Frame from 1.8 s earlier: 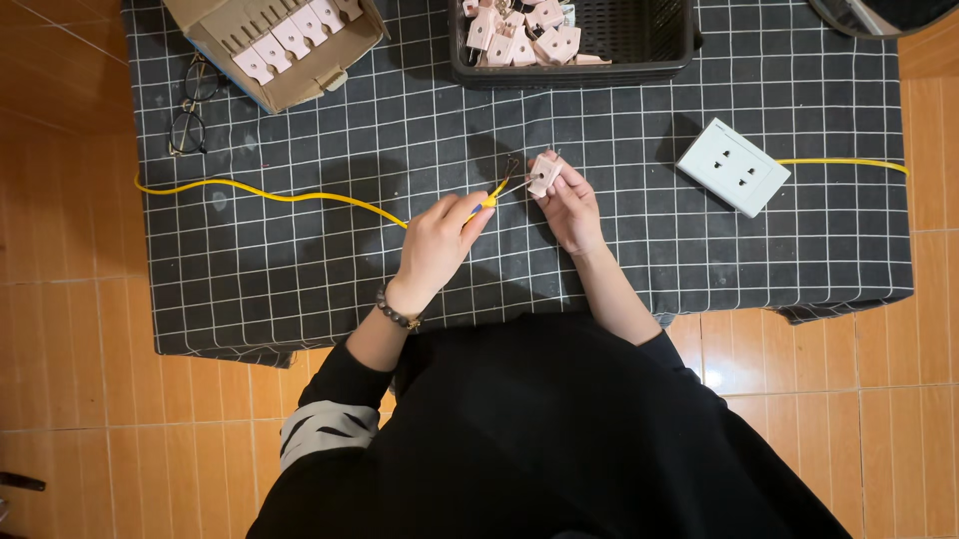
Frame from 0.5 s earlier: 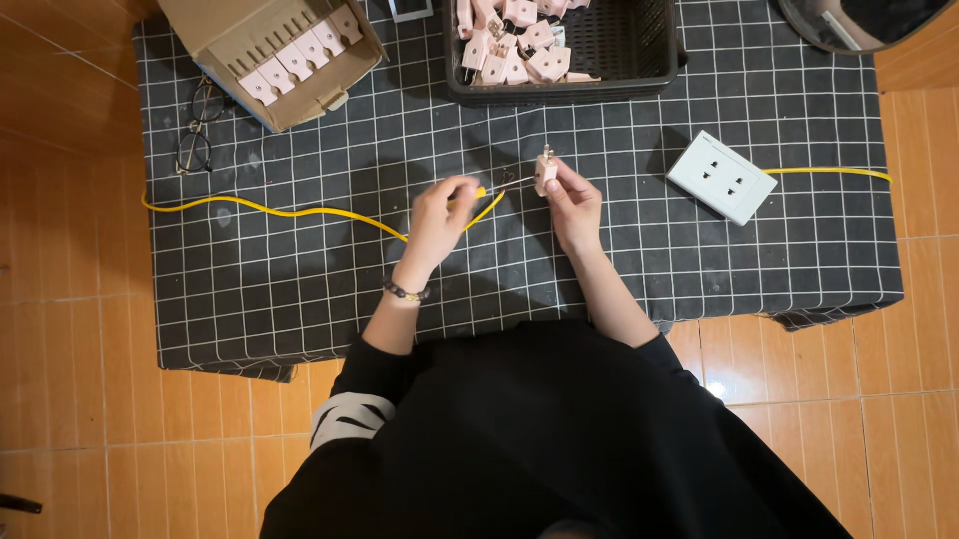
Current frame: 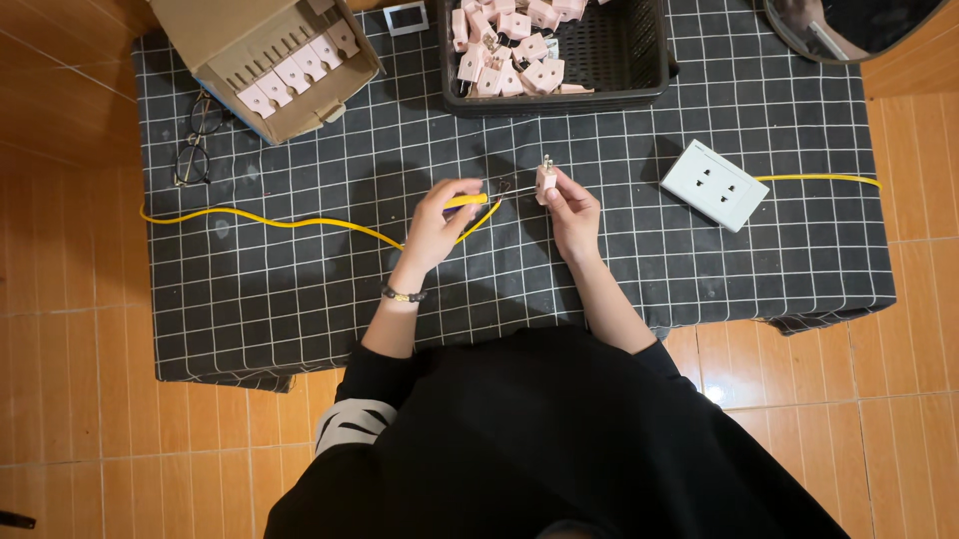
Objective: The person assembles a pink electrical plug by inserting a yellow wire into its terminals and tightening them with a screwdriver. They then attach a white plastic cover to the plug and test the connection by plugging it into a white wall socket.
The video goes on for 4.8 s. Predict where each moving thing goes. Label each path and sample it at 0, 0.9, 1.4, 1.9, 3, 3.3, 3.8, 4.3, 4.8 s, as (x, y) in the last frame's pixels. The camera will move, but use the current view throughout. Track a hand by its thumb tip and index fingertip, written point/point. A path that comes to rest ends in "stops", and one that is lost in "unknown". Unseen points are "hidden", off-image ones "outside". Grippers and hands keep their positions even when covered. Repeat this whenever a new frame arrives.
left hand: (475, 203)/(480, 180) (484, 197)/(486, 180) (473, 187)/(481, 189) (487, 207)/(483, 180) (496, 212)/(500, 200) (492, 214)/(494, 201) (491, 213)/(489, 199) (499, 211)/(501, 199) (489, 203)/(492, 194)
right hand: (548, 187)/(556, 164) (551, 184)/(559, 163) (550, 184)/(558, 163) (553, 183)/(559, 164) (542, 182)/(555, 162) (543, 182)/(556, 163) (562, 179)/(558, 166) (570, 179)/(555, 167) (558, 184)/(555, 169)

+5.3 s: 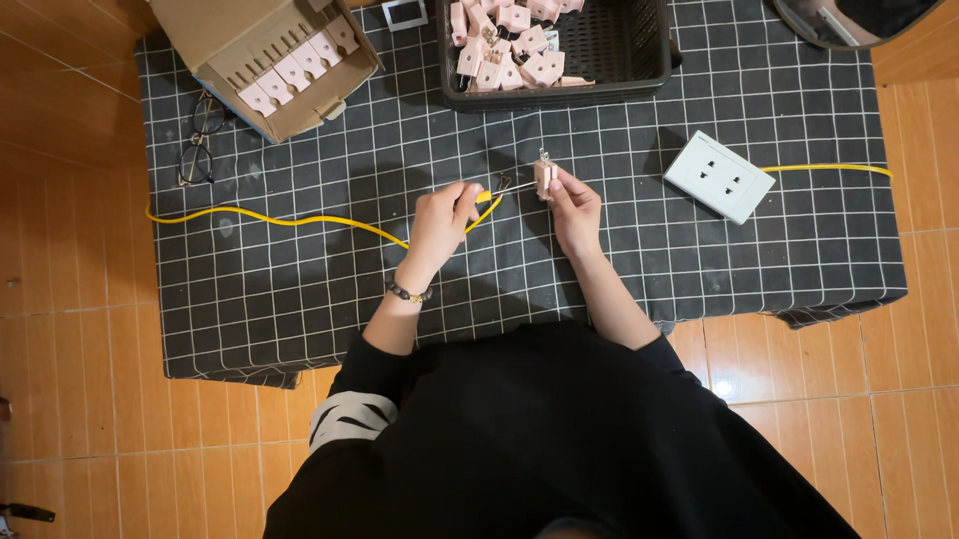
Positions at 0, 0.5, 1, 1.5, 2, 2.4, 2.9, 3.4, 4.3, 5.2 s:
yellow and blue screwdriver: (489, 195) (491, 195) (485, 192) (484, 215) (464, 227) (458, 230) (463, 230) (464, 228) (463, 238) (467, 236)
pink plug shell, hollow half: (541, 178) (545, 175) (537, 164) (522, 173) stops
pink plug shell, smooth half: (550, 177) (555, 175) (553, 171) (559, 172) (575, 182) (575, 176) (578, 178) stops
metal plug prong: hidden hidden hidden hidden (533, 198) (533, 198) (534, 195) (535, 198) (542, 220) (544, 225)
left hand: (478, 187)/(482, 197) (491, 201)/(490, 192) (486, 200)/(483, 187) (486, 224)/(482, 209) (466, 234)/(461, 219) (461, 236)/(458, 223) (463, 238)/(460, 223) (463, 237)/(463, 222) (453, 243)/(465, 229) (455, 227)/(462, 234)
right hand: (552, 178)/(552, 162) (557, 178)/(556, 162) (549, 175)/(555, 159) (549, 183)/(568, 163) (555, 186)/(565, 161) (553, 193)/(553, 177) (538, 193)/(538, 188) (544, 193)/(530, 174) (550, 216)/(547, 204) (541, 221)/(541, 214)

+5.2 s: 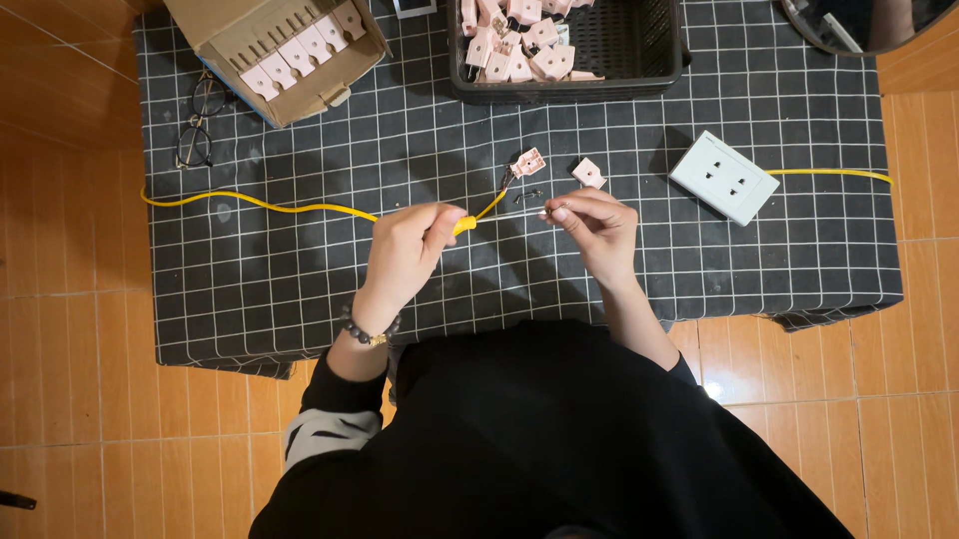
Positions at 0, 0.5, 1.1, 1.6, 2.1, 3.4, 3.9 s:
yellow and blue screwdriver: (472, 222) (477, 219) (434, 161) stops
metal plug prong: (548, 216) (553, 210) (559, 206) (571, 196) (554, 202) (546, 212) (549, 218)
left hand: (459, 214)/(465, 221) (466, 223)/(476, 210) (432, 164)/(428, 154) (497, 201)/(498, 183) (508, 223)/(523, 210) (479, 208)/(490, 197) (411, 175)/(430, 165)
right hand: (545, 211)/(546, 204) (554, 205)/(554, 198) (566, 197)/(566, 187) (582, 189)/(579, 184) (564, 194)/(562, 190) (551, 208)/(545, 206) (553, 211)/(547, 209)

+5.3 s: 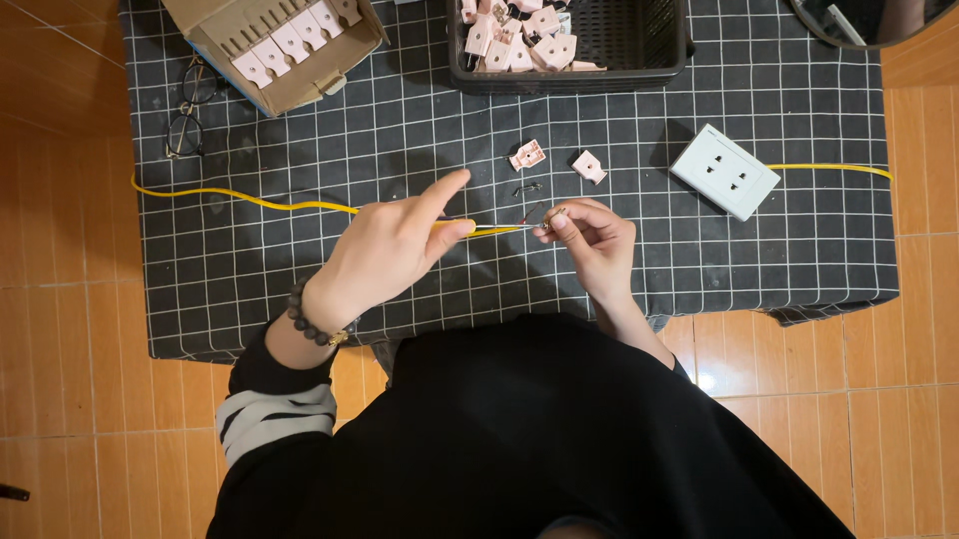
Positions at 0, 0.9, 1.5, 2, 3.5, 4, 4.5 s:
yellow and blue screwdriver: (469, 228) (482, 249) (493, 265) (491, 247) (506, 229) (508, 225) (494, 226)
metal plug prong: (530, 187) (530, 187) (531, 182) (551, 182) (587, 222) (582, 223) (575, 221)
left hand: (460, 229)/(470, 184) (479, 262)/(483, 240) (477, 268)/(481, 255) (490, 257)/(492, 238) (495, 233)/(502, 220) (487, 233)/(509, 226) (481, 227)/(486, 211)
right hand: (552, 214)/(547, 216) (551, 235)/(549, 233) (532, 189)/(528, 172) (562, 171)/(560, 169) (598, 208)/(595, 203) (584, 212)/(588, 209) (573, 216)/(580, 210)

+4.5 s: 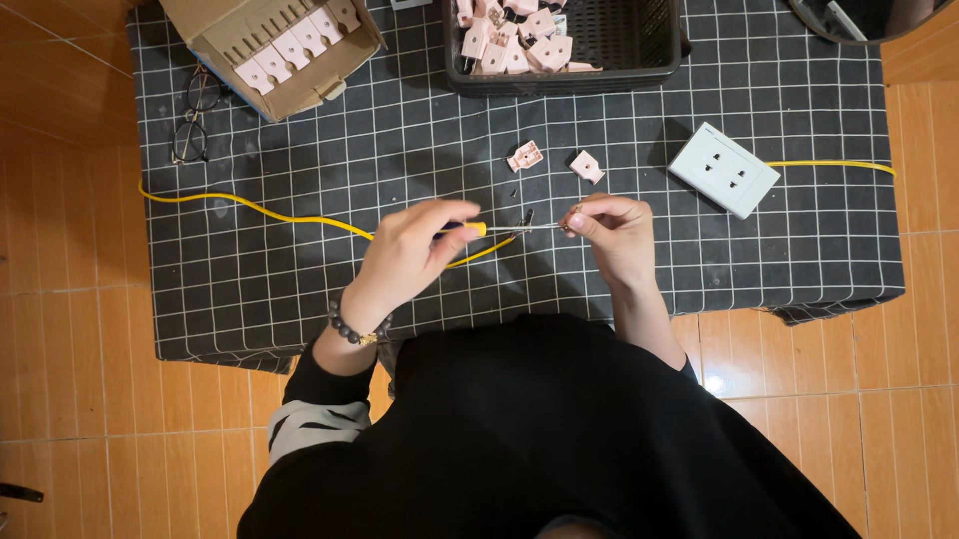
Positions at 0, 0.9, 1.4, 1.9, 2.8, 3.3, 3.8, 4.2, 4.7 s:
yellow and blue screwdriver: (484, 229) (432, 174) stops
metal plug prong: (527, 220) (527, 220) (530, 221) (541, 255) (540, 277) (537, 264) (537, 273) (537, 279) (537, 257)
metal plug prong: (568, 223) (577, 208) (570, 211) (537, 231) (529, 233) (532, 230) (529, 240) (530, 242) (526, 233)
left hand: (474, 231)/(478, 215) (500, 251)/(507, 231) (496, 231)/(520, 217) (500, 244)/(523, 246) (505, 260)/(528, 266) (499, 251)/(521, 254) (499, 256)/(520, 261) (500, 259)/(521, 268) (457, 204)/(470, 178)
right hand: (567, 218)/(574, 212) (583, 201)/(587, 194) (578, 199)/(581, 193) (542, 222)/(544, 213) (540, 222)/(538, 218) (542, 218)/(539, 219) (535, 226)/(533, 228) (533, 228)/(532, 227) (529, 217)/(528, 218)

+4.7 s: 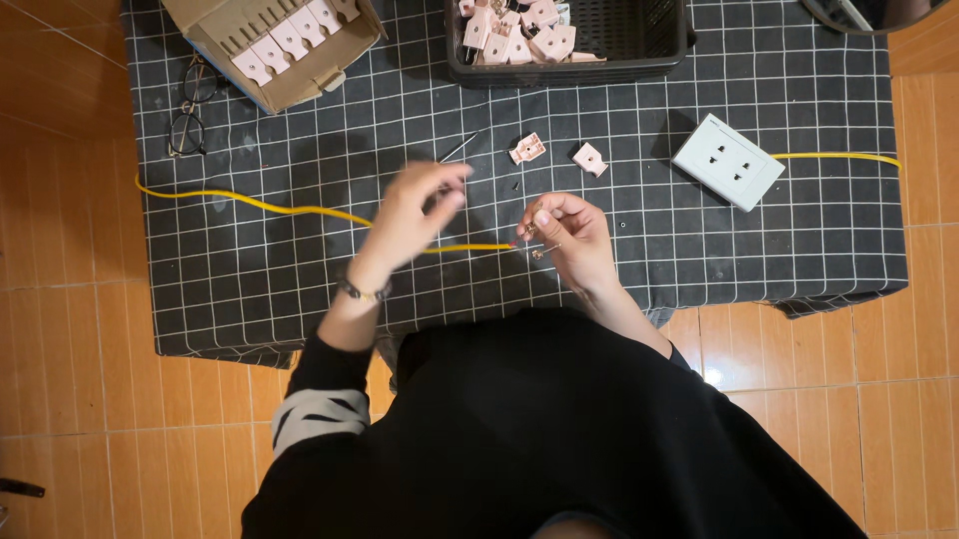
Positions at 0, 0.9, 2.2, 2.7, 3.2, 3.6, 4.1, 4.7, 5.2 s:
yellow and blue screwdriver: (439, 163) (448, 229) (448, 232) (456, 231) (457, 233) (464, 227) (421, 153) (436, 159) (476, 152)
left hand: (461, 198)/(475, 171) (440, 234)/(447, 220) (432, 229)/(438, 224) (447, 238)/(454, 238) (446, 236)/(447, 208) (456, 233)/(466, 233) (419, 164)/(419, 145) (435, 172)/(437, 148) (475, 162)/(481, 145)
right hand: (535, 211)/(534, 212) (534, 207)/(533, 209) (539, 213)/(539, 215) (540, 212)/(540, 214) (541, 209)/(539, 214) (537, 207)/(535, 209) (518, 223)/(516, 224) stops

